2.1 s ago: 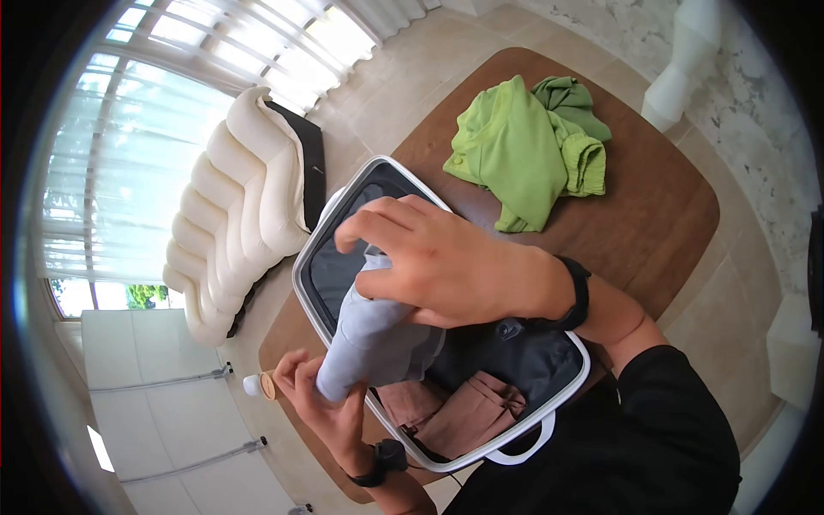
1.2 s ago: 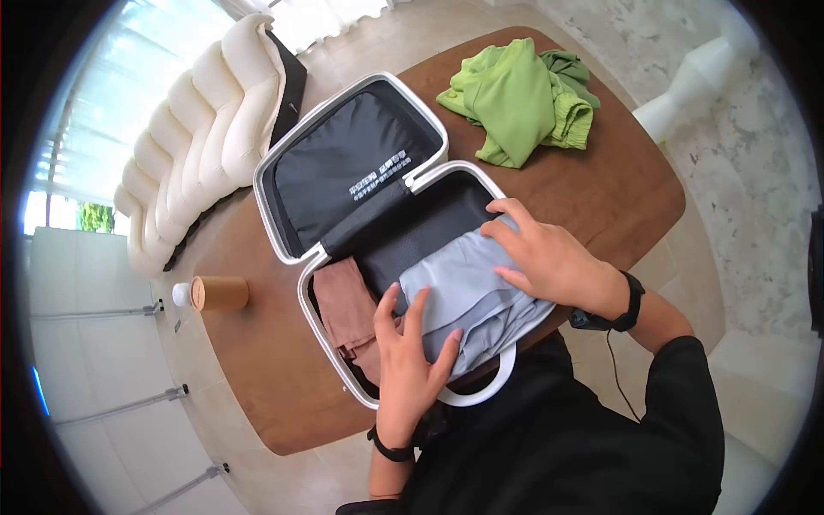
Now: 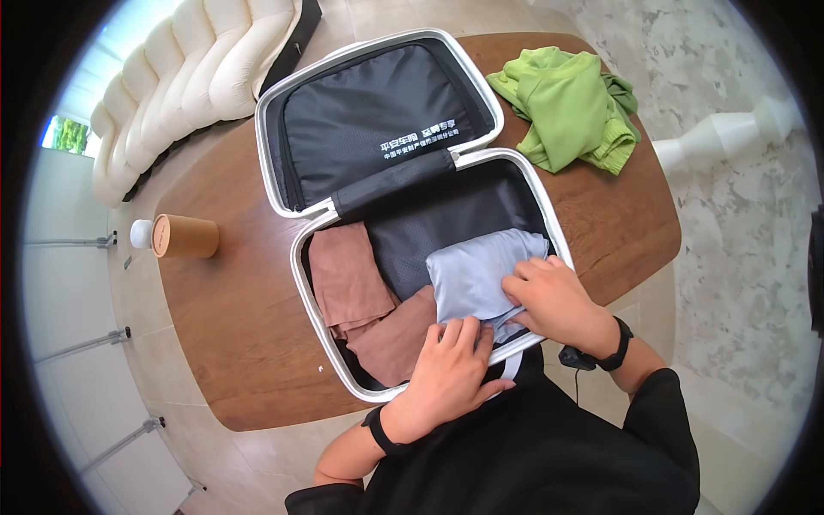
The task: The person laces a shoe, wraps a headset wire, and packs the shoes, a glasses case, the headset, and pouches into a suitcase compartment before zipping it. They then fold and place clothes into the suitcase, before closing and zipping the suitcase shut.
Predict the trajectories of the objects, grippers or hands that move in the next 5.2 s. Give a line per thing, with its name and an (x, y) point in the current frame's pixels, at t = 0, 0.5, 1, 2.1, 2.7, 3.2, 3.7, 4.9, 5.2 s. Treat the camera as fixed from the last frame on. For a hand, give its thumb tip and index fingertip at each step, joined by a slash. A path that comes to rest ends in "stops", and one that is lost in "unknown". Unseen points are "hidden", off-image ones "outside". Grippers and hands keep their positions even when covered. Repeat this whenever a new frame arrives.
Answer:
light blue garment: (484, 278) (475, 295) (459, 301) (470, 289) (474, 322) stops
light green ribbed shirt: (559, 107) (559, 107) (559, 107) (559, 107) (559, 107) (553, 95) (545, 35) (363, 236) (305, 297)
left hand: (508, 381)/(488, 327) (382, 363)/(368, 336) (382, 366)/(366, 343) (429, 354)/(437, 304) (390, 372)/(395, 327) (220, 325)/(189, 274) (200, 309)/(168, 258) (212, 321)/(214, 282) (203, 282)/(203, 251)
right hand: (511, 322)/(515, 297) (500, 322)/(501, 277) (471, 318)/(441, 244) (474, 320)/(451, 261) (559, 165)/(565, 135) (578, 126)/(590, 117) outside (311, 76)/(289, 109) (211, 170)/(240, 179)

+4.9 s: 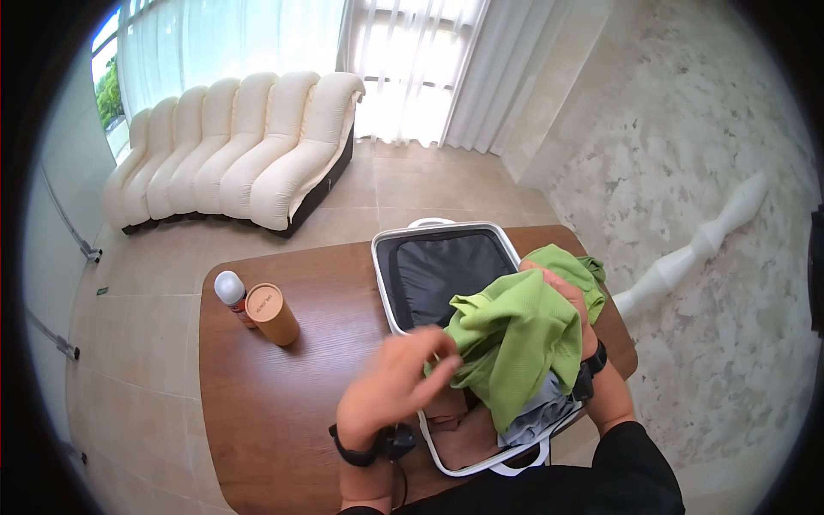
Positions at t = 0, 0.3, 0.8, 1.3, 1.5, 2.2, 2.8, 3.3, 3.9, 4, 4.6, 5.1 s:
light green ribbed shirt: (518, 341) (501, 365) (440, 357) (482, 342) (495, 324) (504, 328) (488, 333) (460, 329) (484, 368) (476, 368) (481, 332) (440, 380)
left hand: (456, 369)/(455, 348) (445, 347)/(446, 329) (406, 325)/(402, 339) (411, 341)/(387, 326) (396, 339)/(380, 319) (366, 361)/(362, 347) (265, 352)/(253, 365) (285, 319)/(271, 318) (456, 372)/(460, 353) (445, 363)/(449, 349) (421, 342)/(412, 339) (404, 322)/(406, 323)
right hand: (540, 269)/(526, 277) (524, 290)/(511, 298) (473, 383)/(469, 337) (546, 287)/(542, 278) (575, 265)/(562, 258) (605, 253)/(584, 259) (607, 266)/(594, 265) (577, 262)/(571, 257) (517, 379)/(500, 343) (510, 377)/(501, 348) (565, 277)/(579, 267) (519, 464)/(496, 454)

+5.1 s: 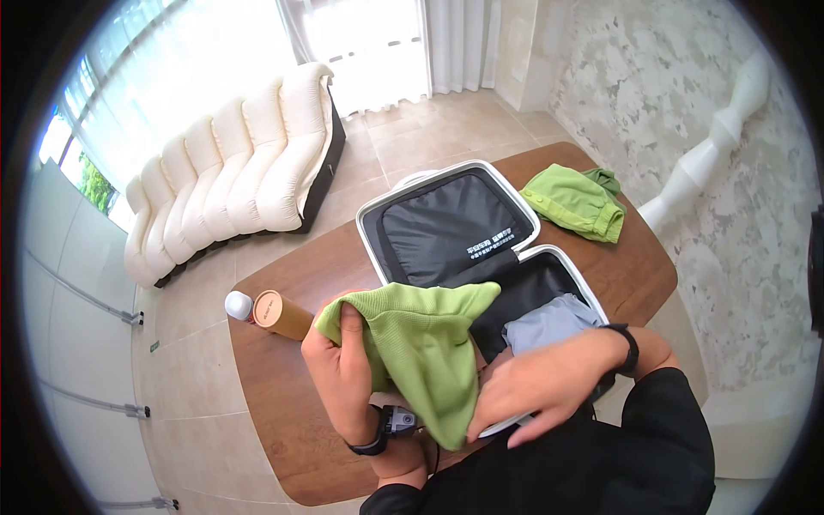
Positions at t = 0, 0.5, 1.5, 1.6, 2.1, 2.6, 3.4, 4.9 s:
light green ribbed shirt: (418, 348) (407, 340) (417, 308) (417, 305) (408, 304) (415, 313) (412, 296) (442, 238)
left hand: (349, 302)/(361, 299) (314, 319)/(331, 308) (282, 319)/(302, 310) (284, 315)/(302, 309) (280, 327)/(292, 316) (346, 364)/(322, 358) (358, 339)/(321, 332) (426, 298)/(390, 252)
right hand: (508, 434)/(481, 423) (494, 288)/(475, 280) (512, 214)/(501, 219) (514, 204)/(501, 210) (502, 201)/(489, 180) (487, 205)/(478, 190) (475, 193)/(464, 176) (461, 207)/(466, 167)

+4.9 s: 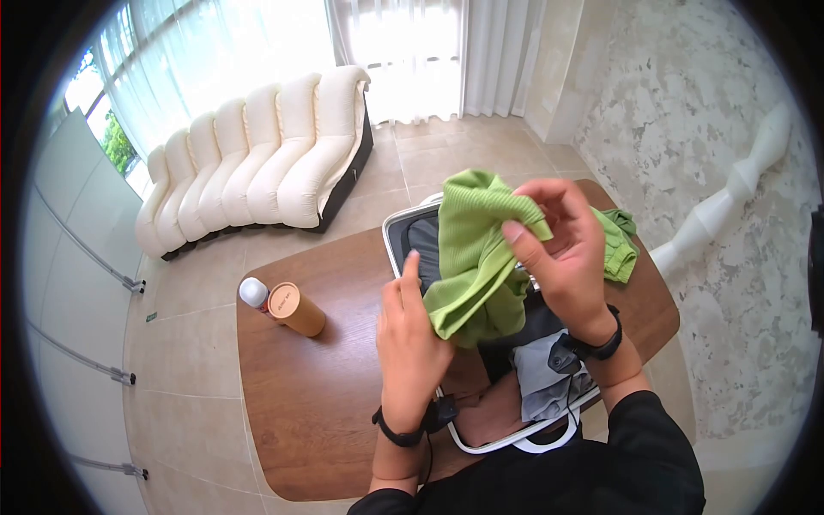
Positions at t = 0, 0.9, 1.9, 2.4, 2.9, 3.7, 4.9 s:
light green ribbed shirt: (479, 257) (496, 249) (496, 223) (507, 238) (466, 265) (445, 300) (443, 318)
left hand: (451, 312)/(424, 264) (485, 316)/(476, 287) (443, 306)/(431, 290) (462, 314)/(419, 257) (462, 311)/(461, 284) (406, 285)/(407, 264) (415, 302)/(433, 273)
right hand: (505, 231)/(515, 196) (488, 191)/(508, 162) (539, 182)/(564, 166) (564, 189)/(561, 161) (513, 168)/(504, 145) (509, 318)/(468, 300) (493, 349)/(481, 317)

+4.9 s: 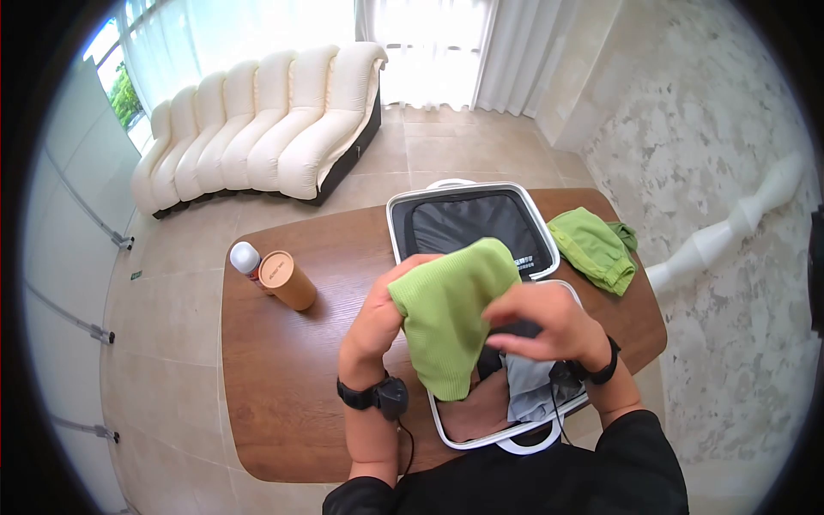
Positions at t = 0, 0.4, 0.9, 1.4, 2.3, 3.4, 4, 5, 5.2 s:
light blue garment: (534, 382) (534, 382) (534, 382) (534, 382) (534, 382) (552, 386) (549, 382) (550, 372) (550, 372)
light green ribbed shirt: (451, 306) (485, 352) (533, 322) (525, 333) (493, 331) (501, 336) (499, 332) (483, 344) (483, 344)
left hand: (423, 287)/(444, 258) (486, 331)/(500, 291) (521, 337)/(510, 289) (514, 357)/(484, 300) (508, 404)/(497, 363) (515, 408)/(527, 359) (510, 404)/(508, 348) (526, 401)/(527, 346) (465, 348)/(457, 294)
right hand: (497, 345)/(490, 310) (509, 345)/(501, 316) (554, 310)/(548, 296) (534, 310)/(533, 294) (511, 365)/(502, 328) (531, 377)/(528, 346) (533, 377)/(529, 351) (573, 320)/(567, 296) (614, 260)/(632, 250)

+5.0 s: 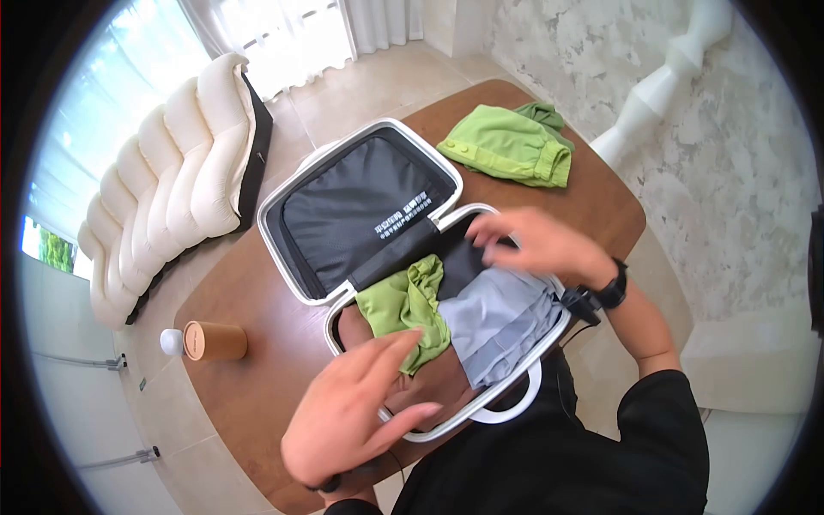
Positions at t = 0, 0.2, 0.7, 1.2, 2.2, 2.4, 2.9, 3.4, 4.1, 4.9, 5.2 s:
light green elastic-waist shorts: (507, 145) (506, 144) (539, 118) (345, 226) (287, 278) (273, 269) (263, 283) (248, 297) (272, 297) (260, 306) (260, 301)
left hand: (430, 407)/(409, 336) (329, 371)/(293, 315) (320, 367)/(287, 319) (327, 330)/(224, 264) (258, 313)/(203, 293) (272, 317)/(220, 300) (222, 315)/(210, 305) (168, 352)/(171, 333) (233, 315)/(216, 330) (215, 327)/(202, 334) (223, 318)/(206, 320)
right hand: (494, 254)/(477, 224) (537, 150)/(556, 129) (564, 90)/(568, 91) (357, 223)/(302, 163) (255, 272)/(229, 209) (235, 273)/(222, 213) (243, 258)/(224, 228) (246, 239)/(237, 212) (243, 289)/(234, 259) (248, 302)/(218, 280) (246, 306)/(212, 275)

